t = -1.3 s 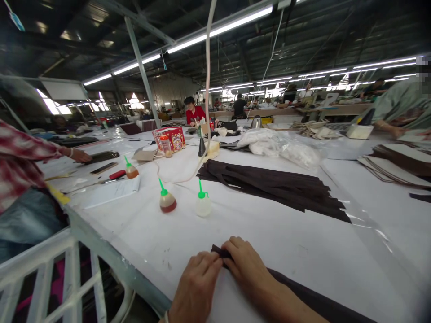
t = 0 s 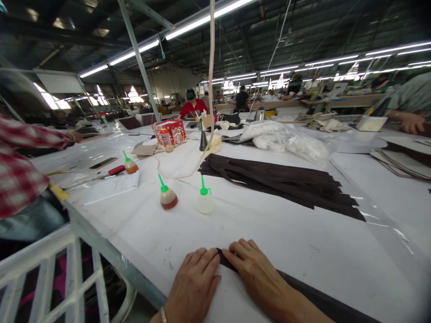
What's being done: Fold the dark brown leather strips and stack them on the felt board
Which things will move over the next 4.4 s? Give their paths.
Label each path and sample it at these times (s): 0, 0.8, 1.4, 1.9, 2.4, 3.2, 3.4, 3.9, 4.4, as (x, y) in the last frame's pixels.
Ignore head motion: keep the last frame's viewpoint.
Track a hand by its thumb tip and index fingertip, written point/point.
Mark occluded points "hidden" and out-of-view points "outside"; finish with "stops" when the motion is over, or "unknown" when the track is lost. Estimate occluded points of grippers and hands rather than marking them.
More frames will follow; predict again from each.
dark brown leather strip: (296, 285) (297, 284) (327, 299) (334, 299) (352, 312) outside outside outside outside
left hand: (215, 272)/(222, 256) (211, 273)/(223, 259) (217, 270)/(232, 254) (224, 269)/(240, 258) (232, 268)/(245, 264) (241, 262)/(260, 265) (283, 296)/(303, 287) (278, 304)/(307, 293) (266, 295)/(304, 292)
right hand: (232, 262)/(223, 259) (241, 260)/(220, 245) (247, 266)/(244, 270) (263, 273)/(259, 280) (284, 284)/(277, 289) (325, 306)/(317, 311) (318, 304)/(312, 308) outside outside

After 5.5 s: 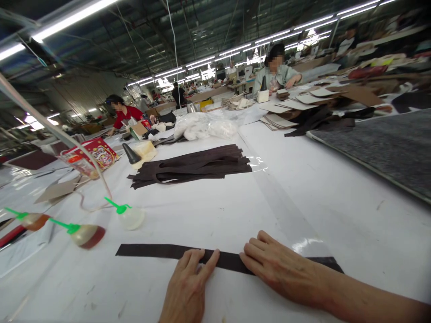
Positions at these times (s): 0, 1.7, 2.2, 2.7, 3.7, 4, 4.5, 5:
dark brown leather strip: (229, 261) hidden (218, 254) (216, 258) stops

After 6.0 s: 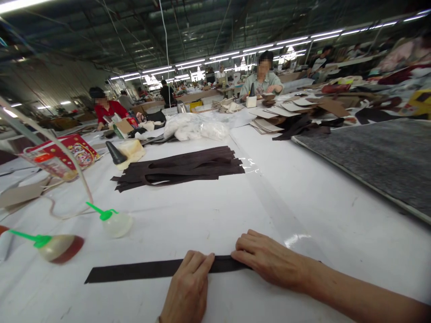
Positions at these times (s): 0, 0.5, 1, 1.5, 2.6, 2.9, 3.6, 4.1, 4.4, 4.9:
dark brown leather strip: (214, 264) (206, 264) (203, 264) (198, 268) (206, 273) (211, 272) (216, 271) (215, 270) (217, 271) (223, 272)
left hand: (203, 270)/(219, 255) (202, 275)/(225, 253) (205, 268)/(232, 255) (219, 268)/(245, 258) (247, 266)/(264, 266) (250, 268)/(276, 258) (259, 270)/(276, 261) (265, 270)/(287, 257) (271, 269)/(295, 255) (275, 270)/(306, 256)
right hand: (240, 259)/(241, 264) (246, 260)/(246, 265) (265, 259)/(266, 266) (272, 260)/(266, 262) (311, 265)/(301, 267) (322, 265)/(313, 269) (328, 271)/(316, 265) (325, 262)/(323, 272) (328, 263)/(321, 269) (341, 273)/(325, 269)

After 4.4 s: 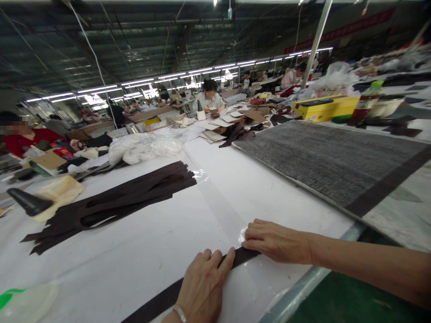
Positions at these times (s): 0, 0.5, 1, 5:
dark brown leather strip: (162, 301) (165, 300) (163, 302) (116, 199)
left hand: (215, 272)/(233, 248) (217, 271)/(240, 246) (219, 275)/(245, 247) (67, 212)/(60, 212)
right hand: (252, 245)/(250, 252) (257, 250)/(251, 251) (271, 243)/(257, 245) (189, 179)/(175, 174)

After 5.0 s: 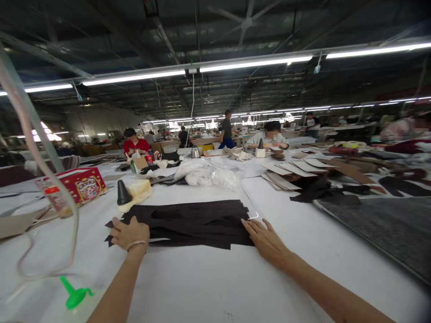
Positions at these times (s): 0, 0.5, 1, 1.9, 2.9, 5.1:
right hand: (261, 236)/(244, 221) outside/(362, 313) unknown

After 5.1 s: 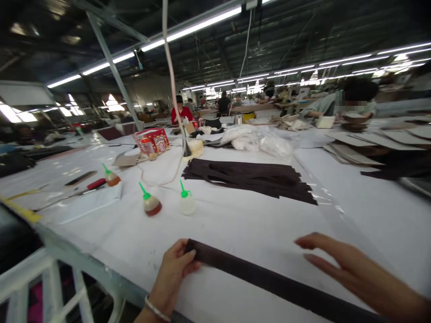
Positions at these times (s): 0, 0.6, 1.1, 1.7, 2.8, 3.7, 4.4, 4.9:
dark brown leather strip: (283, 286) (243, 269) (237, 265) (236, 265) (255, 269) (272, 281) (300, 293) (314, 301)
left hand: (200, 250)/(196, 246) (182, 264)/(193, 255) (177, 269)/(187, 257) (177, 269)/(186, 255) (177, 265)/(192, 249) (188, 265)/(203, 256) (226, 275)/(242, 263) (224, 284)/(246, 268)
right hand: (308, 258)/(303, 245) (199, 253)/(192, 253) (197, 254)/(187, 254) (197, 259)/(188, 260) (207, 262)/(204, 267) (234, 270)/(231, 276) (243, 275)/(244, 280) (278, 287)/(280, 295)

